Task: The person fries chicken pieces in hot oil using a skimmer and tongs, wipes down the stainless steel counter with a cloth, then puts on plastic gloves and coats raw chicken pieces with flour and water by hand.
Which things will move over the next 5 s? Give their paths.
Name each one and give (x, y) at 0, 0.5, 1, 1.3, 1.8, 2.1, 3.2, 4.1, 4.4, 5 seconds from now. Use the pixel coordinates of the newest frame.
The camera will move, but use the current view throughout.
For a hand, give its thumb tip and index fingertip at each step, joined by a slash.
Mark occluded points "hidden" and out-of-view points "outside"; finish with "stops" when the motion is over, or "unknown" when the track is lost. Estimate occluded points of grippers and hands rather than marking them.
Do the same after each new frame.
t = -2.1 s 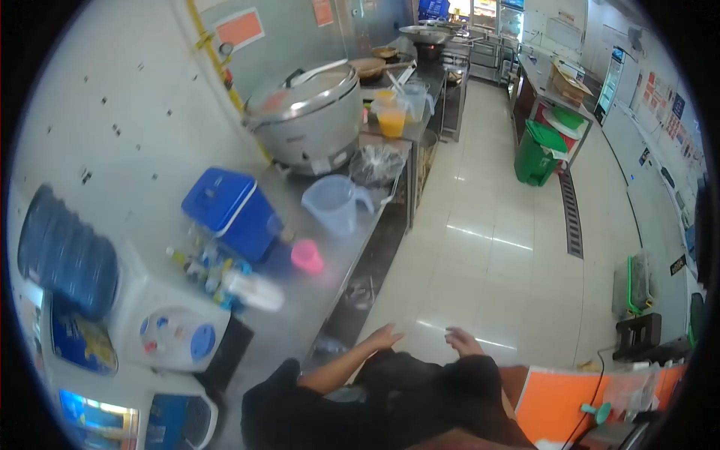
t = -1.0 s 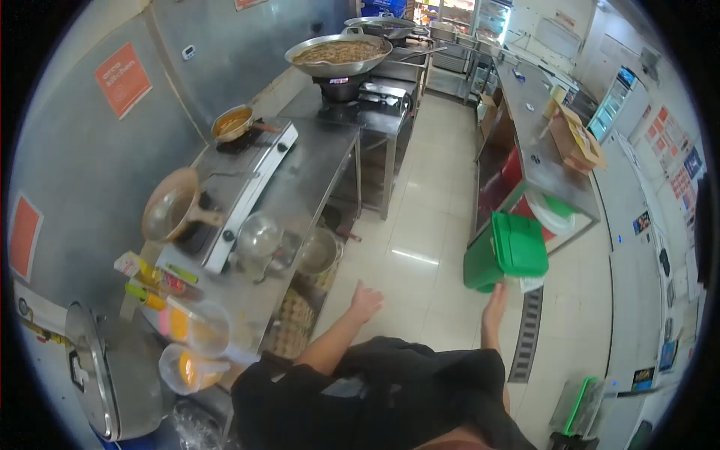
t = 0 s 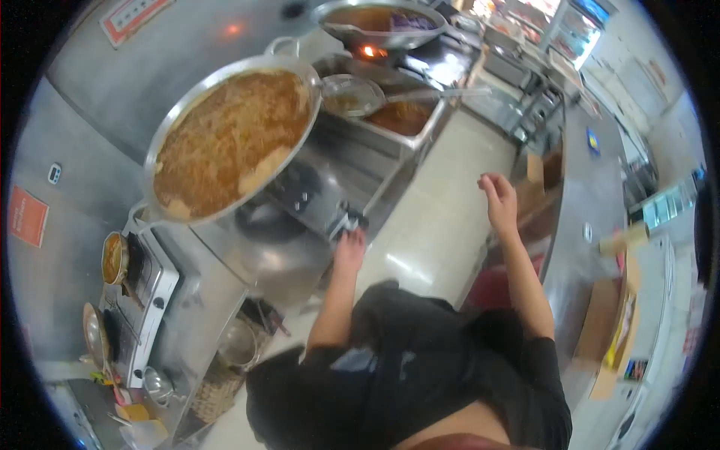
fine-mesh skimmer with wire handle: (353, 96) (357, 85) (366, 64) (362, 20) (247, 46) (243, 68) (235, 93) (225, 63) (261, 70) (232, 138)
left hand: (342, 234)/(350, 231) (340, 239)/(346, 233) (340, 240)/(346, 232) (340, 241)/(346, 231) (341, 241)/(344, 233) (341, 242)/(346, 233) (342, 240)/(346, 232) (358, 294)/(362, 288) (424, 318)/(419, 321) (393, 294)/(396, 295)
right hand: (486, 182)/(484, 182) (418, 106)/(420, 98) (429, 86)/(431, 86) (445, 60)/(443, 56) (336, 10)/(332, 9) (298, 19)/(299, 19) (287, 52)/(295, 49) (296, 5)/(292, 5) (301, 18)/(303, 17) (271, 84)/(276, 85)

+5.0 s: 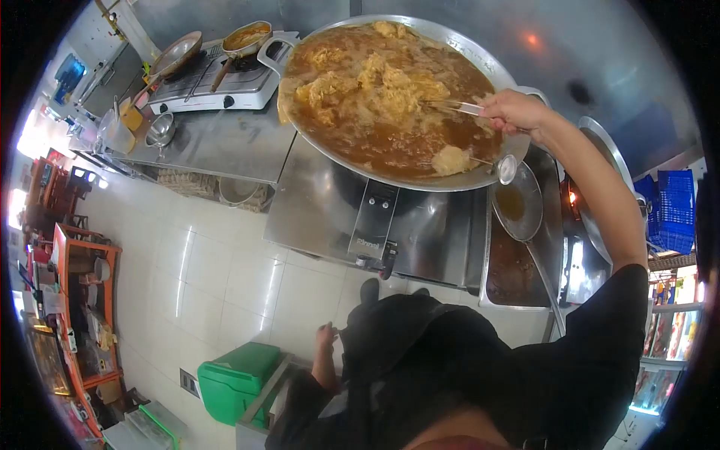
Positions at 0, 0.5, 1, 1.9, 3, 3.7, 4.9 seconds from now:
fine-mesh skimmer with wire handle: (407, 99) (425, 98) (437, 85) (479, 72) (440, 90) (459, 72) (505, 99)
left hand: (331, 322)/(332, 324) (338, 348)/(341, 350) (341, 363)/(344, 365) (330, 343)/(332, 344) (333, 343)/(336, 344) (334, 339)/(337, 340) (338, 337)/(340, 339)
right hand: (483, 115)/(485, 122) (526, 119)/(520, 124) (537, 102)/(537, 107) (618, 160)/(618, 148) (494, 107)/(493, 112) (542, 111)/(537, 114) (587, 129)/(584, 119)

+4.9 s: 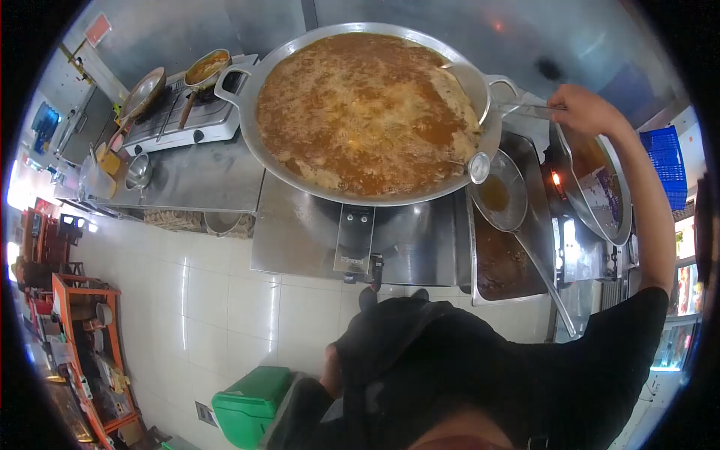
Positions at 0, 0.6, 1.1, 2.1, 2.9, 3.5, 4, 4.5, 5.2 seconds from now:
fine-mesh skimmer with wire handle: (468, 93) (392, 92) (408, 61) (467, 98) (370, 112) (415, 91) (437, 78) (433, 69) (544, 124)
left hand: (341, 351)/(344, 353) (345, 354)/(348, 357) (341, 351)/(344, 353) (340, 351)/(343, 354) (345, 350)/(348, 353) (346, 346)/(348, 350) (346, 342)/(347, 346) (339, 335)/(340, 340) (335, 310)/(334, 314)
right hand: (558, 111)/(554, 101) (452, 104)/(452, 110) (496, 93)/(493, 97) (560, 110)/(556, 103) (440, 123)/(446, 129) (517, 119)/(514, 125) (535, 95)/(532, 79) (580, 131)/(575, 120) (559, 273)/(563, 268)

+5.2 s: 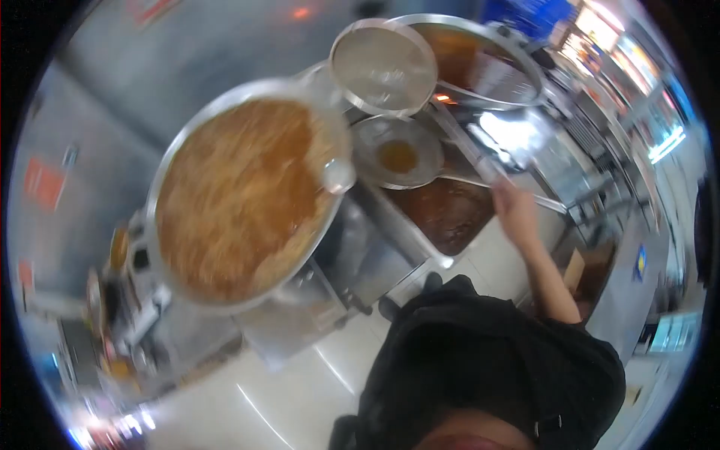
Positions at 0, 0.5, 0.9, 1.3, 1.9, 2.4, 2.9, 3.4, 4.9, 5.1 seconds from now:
fine-mesh skimmer with wire handle: (384, 67) (405, 153) stops
pink cleaning cloth: hidden (619, 375) (619, 375) (623, 371) (625, 331) (606, 336) (452, 408) (299, 399) (185, 316) (194, 315)
left hand: (362, 344)/(365, 347) (410, 272)/(407, 275) (494, 282)/(492, 280) (552, 258)/(546, 256) (624, 248)/(626, 238) (602, 329)/(609, 331) (526, 386)/(531, 403) (422, 431)/(419, 441) (206, 321)/(190, 307) (211, 314)/(198, 300)
right hand: (494, 189)/(495, 181) (516, 264)/(519, 239) (600, 342)/(608, 341) (616, 355)/(623, 358) (620, 327)/(619, 331) (593, 328)/(595, 334) (449, 403)/(439, 402) (302, 394)/(293, 378) (263, 403)/(272, 395) (278, 414)/(287, 409)

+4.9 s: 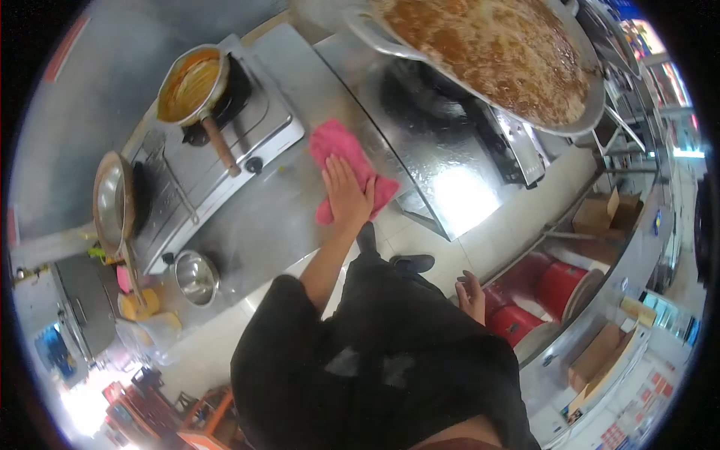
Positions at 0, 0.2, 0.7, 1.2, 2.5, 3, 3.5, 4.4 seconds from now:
pink cleaning cloth: (349, 169) (371, 167) (486, 199) (454, 147) (522, 193) hidden hidden hidden
left hand: (372, 178)/(341, 158) (378, 168)/(354, 149) (481, 204)/(480, 182) (405, 124)/(391, 109) (473, 186)/(463, 170) (555, 167)/(546, 165) (603, 141)/(597, 140) (643, 84)/(640, 80)
right hand: (458, 284)/(464, 272) (461, 298)/(465, 290) (467, 299)/(471, 291) (479, 305)/(483, 298) (573, 242)/(572, 236) (621, 218)/(619, 218) (656, 162)/(655, 162) (670, 119)/(669, 118)

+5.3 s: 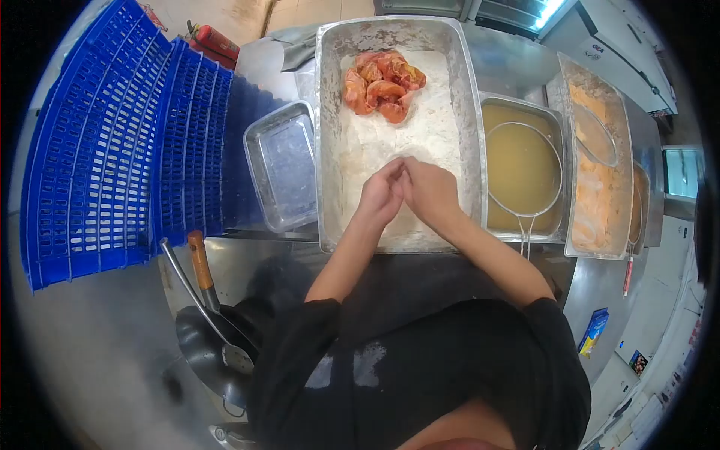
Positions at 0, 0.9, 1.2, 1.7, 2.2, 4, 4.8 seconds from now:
left hand: (395, 162)/(408, 160) (376, 123)/(411, 123) (372, 120)/(400, 119) (360, 106)/(374, 101) (359, 142)/(357, 134) (370, 146)/(366, 141) (383, 202)/(379, 202)
right hand: (409, 175)/(411, 169) (403, 172)/(413, 170) (397, 175)/(406, 178) (381, 215)/(392, 216) (390, 209)/(389, 202) (405, 127)/(428, 105) (410, 210)/(425, 198)

